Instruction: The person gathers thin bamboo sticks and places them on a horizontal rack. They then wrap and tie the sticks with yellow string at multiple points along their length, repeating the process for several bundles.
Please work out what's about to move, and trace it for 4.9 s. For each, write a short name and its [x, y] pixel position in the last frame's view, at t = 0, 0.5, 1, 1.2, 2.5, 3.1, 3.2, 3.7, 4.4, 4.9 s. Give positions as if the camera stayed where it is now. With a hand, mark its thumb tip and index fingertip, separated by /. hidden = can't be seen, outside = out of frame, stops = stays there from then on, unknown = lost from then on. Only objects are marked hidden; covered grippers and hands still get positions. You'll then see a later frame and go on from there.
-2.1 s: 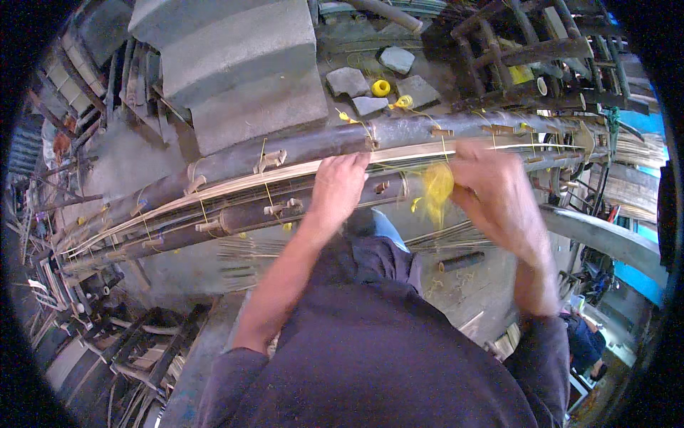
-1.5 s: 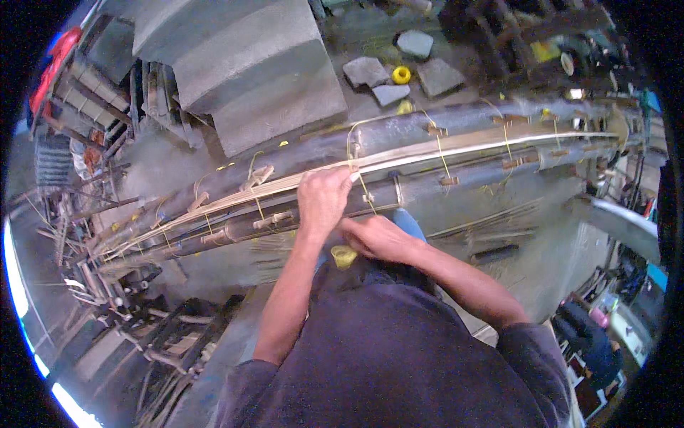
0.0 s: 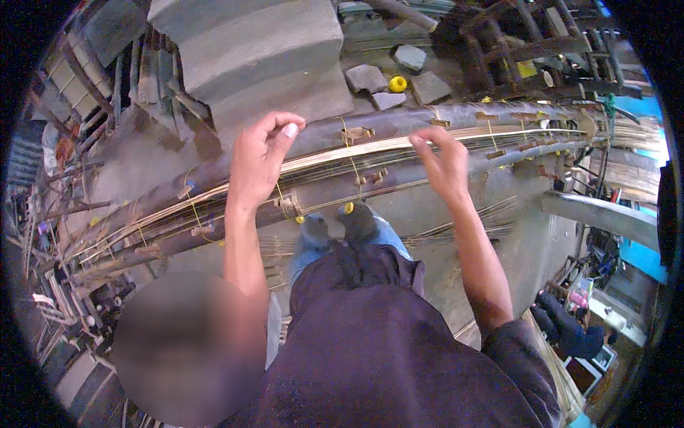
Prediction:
yellow string bundle: [299, 219] [366, 124] [345, 109] [335, 102] hidden hidden hidden hidden hidden hidden
yellow string bundle: hidden hidden [316, 1] [343, 253] [359, 207] [359, 207] hidden hidden hidden hidden
yellow string bundle: hidden hidden hidden hidden [346, 156] [289, 128] [289, 128] [254, 83] hidden hidden
yellow string bundle: hidden hidden hidden hidden hidden [281, 274] [275, 269] [287, 251] [303, 226] [303, 226]
yellow string bundle: hidden hidden hidden hidden hidden hidden hidden hidden [147, 191] [162, 177]
left hand: [293, 125]/[297, 124] [336, 172]/[335, 155] [339, 158]/[331, 158] [347, 155]/[344, 159] [285, 189]/[283, 174] [276, 180]/[268, 181] [275, 175]/[273, 179] [218, 114]/[220, 116] [210, 192]/[211, 192] [182, 197]/[196, 201]
right hand: [413, 142]/[414, 136] [382, 171]/[381, 167] [333, 137]/[328, 147] [328, 241]/[333, 240] [304, 223]/[289, 212] [263, 250]/[270, 248] [269, 263]/[273, 259] [311, 257]/[306, 234] [172, 165]/[185, 156] [202, 272]/[214, 268]

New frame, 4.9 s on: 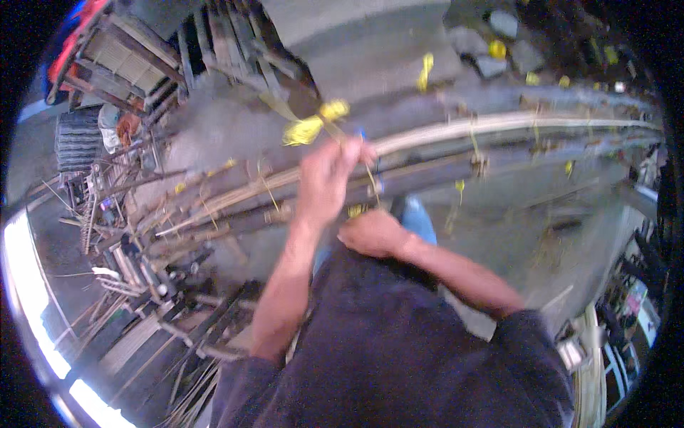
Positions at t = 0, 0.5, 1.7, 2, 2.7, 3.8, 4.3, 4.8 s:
yellow string bundle: [313, 124] [346, 109] [346, 109] [346, 109] [346, 109] hidden hidden hidden
yellow string bundle: hidden hidden hidden [240, 132] [226, 151] hidden hidden hidden
yellow string bundle: hidden hidden hidden hidden hidden [154, 139] [174, 189] hidden
yellow string bundle: hidden hidden hidden hidden hidden [214, 173] [212, 276] [224, 257]
left hand: [357, 147]/[366, 155] [239, 93]/[244, 87] [284, 183]/[278, 181] [276, 185]/[271, 182] [251, 198]/[261, 192] [226, 207]/[230, 205] [184, 205]/[199, 209] [155, 154]/[166, 142]
right hand: [342, 241]/[353, 237] [311, 205]/[315, 194] [239, 113]/[264, 121] [253, 140]/[264, 140] [276, 261]/[283, 260] [189, 156]/[201, 148] [218, 275]/[215, 269] [220, 296]/[216, 280]

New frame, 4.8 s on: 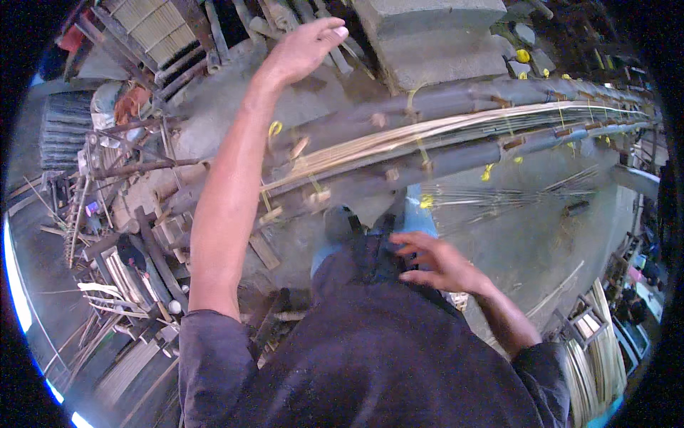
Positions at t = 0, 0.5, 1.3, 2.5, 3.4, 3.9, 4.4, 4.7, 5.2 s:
yellow string bundle: hidden [268, 139] [301, 146] [266, 161] [298, 108] [335, 102] stops
yellow string bundle: hidden hidden [319, 210] [319, 224] hidden hidden [353, 204] stops
yellow string bundle: hidden hidden hidden hidden hidden hidden [270, 127] [248, 140] [206, 166]
left hand: [343, 30]/[338, 32] [310, 165]/[311, 153] [313, 91]/[303, 114] [298, 56]/[297, 97] [285, 110]/[280, 108] [305, 111]/[315, 92] [270, 193]/[268, 180] [276, 181]/[274, 176] [272, 183]/[273, 180]
right hand: [403, 268]/[396, 243] [222, 163]/[231, 147] [326, 248]/[335, 248] [316, 242]/[326, 245] [415, 128]/[423, 125] [296, 388]/[286, 374] [299, 243]/[301, 227] [193, 201]/[191, 190] [225, 170]/[239, 182]

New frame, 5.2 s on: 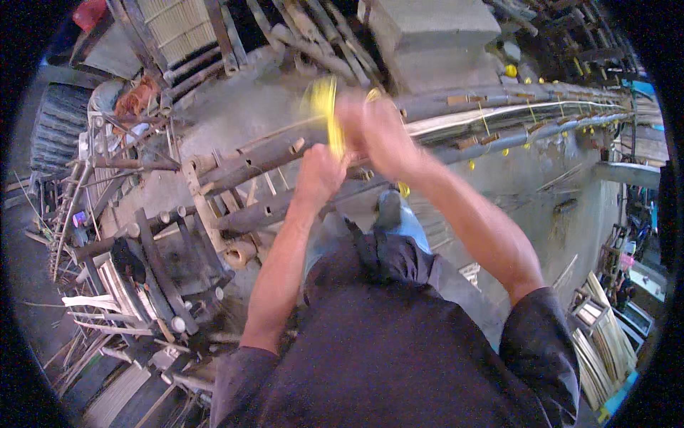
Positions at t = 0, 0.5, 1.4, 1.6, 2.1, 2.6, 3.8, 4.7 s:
thin bamboo stick: hidden hidden hidden hidden hidden hidden [630, 124] [584, 113]
yellow string bundle: [325, 107] [342, 224] hidden hidden hidden hidden hidden hidden
left hand: [358, 153]/[354, 153] [337, 87]/[334, 98] [490, 86]/[487, 81] [557, 140]/[557, 137] [577, 142]/[579, 129] [571, 143]/[572, 130] [591, 126]/[584, 119] [448, 99]/[436, 90]
right hand: [350, 113]/[351, 135] [345, 247]/[350, 245] [424, 281]/[423, 283] [440, 255]/[436, 257] [497, 214]/[493, 217] [472, 226]/[470, 228] [502, 212]/[502, 212] [490, 221]/[488, 221]

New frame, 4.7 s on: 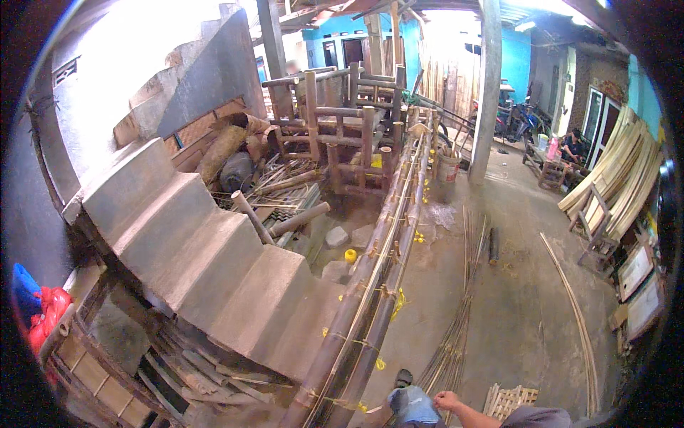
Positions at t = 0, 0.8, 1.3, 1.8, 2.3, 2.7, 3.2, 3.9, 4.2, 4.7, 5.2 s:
thin bamboo stick: [372, 276] [381, 242] [381, 242] [387, 236] [401, 219] [409, 187] [403, 198] [403, 193] [397, 192] [406, 171] [408, 170]
left hand: outside [504, 202]/[508, 199] [451, 174]/[451, 175] [412, 158]/[409, 160] [443, 108]/[437, 106] [418, 139]/[419, 145] [413, 138]/[413, 147] [421, 126]/[415, 125] [440, 105]/[435, 103] [413, 147]/[411, 151] [417, 150]/[415, 151]
right hand: [434, 400]/[434, 400] [473, 298]/[472, 301] [486, 288]/[486, 292] [432, 152]/[429, 155] [430, 112]/[425, 114] [427, 105]/[427, 108] [410, 131]/[408, 135] [415, 115]/[413, 119] [418, 111]/[415, 116] [418, 131]/[416, 135] [437, 159]/[434, 163]

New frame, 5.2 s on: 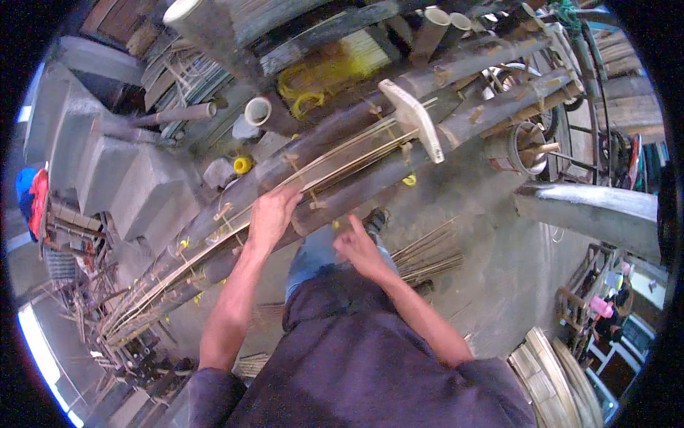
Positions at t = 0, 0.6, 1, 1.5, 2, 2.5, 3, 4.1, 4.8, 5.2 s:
thin bamboo stick: [251, 211] [240, 231] [235, 231] [235, 231] [274, 208] [271, 214] [294, 201] [224, 241] [248, 245] [248, 245]
yellow string bundle: [336, 224] [266, 160] [270, 145] [300, 131] [300, 131] [300, 131] hidden hidden hidden hidden
yellow string bundle: hidden [298, 138] [311, 264] [378, 223] hidden hidden hidden hidden hidden hidden
yellow string bundle: hidden hidden hidden hidden hidden hidden [426, 193] hidden hidden [276, 252]
left hand: [300, 196]/[298, 190] [323, 190]/[318, 189] [303, 177]/[305, 182] [287, 128]/[279, 131] [396, 141]/[388, 135] [391, 154]/[387, 154] [266, 40]/[282, 47] [252, 225]/[250, 226] [219, 157]/[228, 165] [122, 262]/[128, 249]
right hand: [343, 244]/[342, 233] [272, 133]/[283, 131] [311, 255]/[320, 252] [413, 241]/[421, 229] [363, 130]/[354, 125] [408, 208]/[400, 205] [403, 243]/[387, 233] [215, 165]/[232, 166] [256, 268]/[253, 262] [247, 272]/[247, 267]

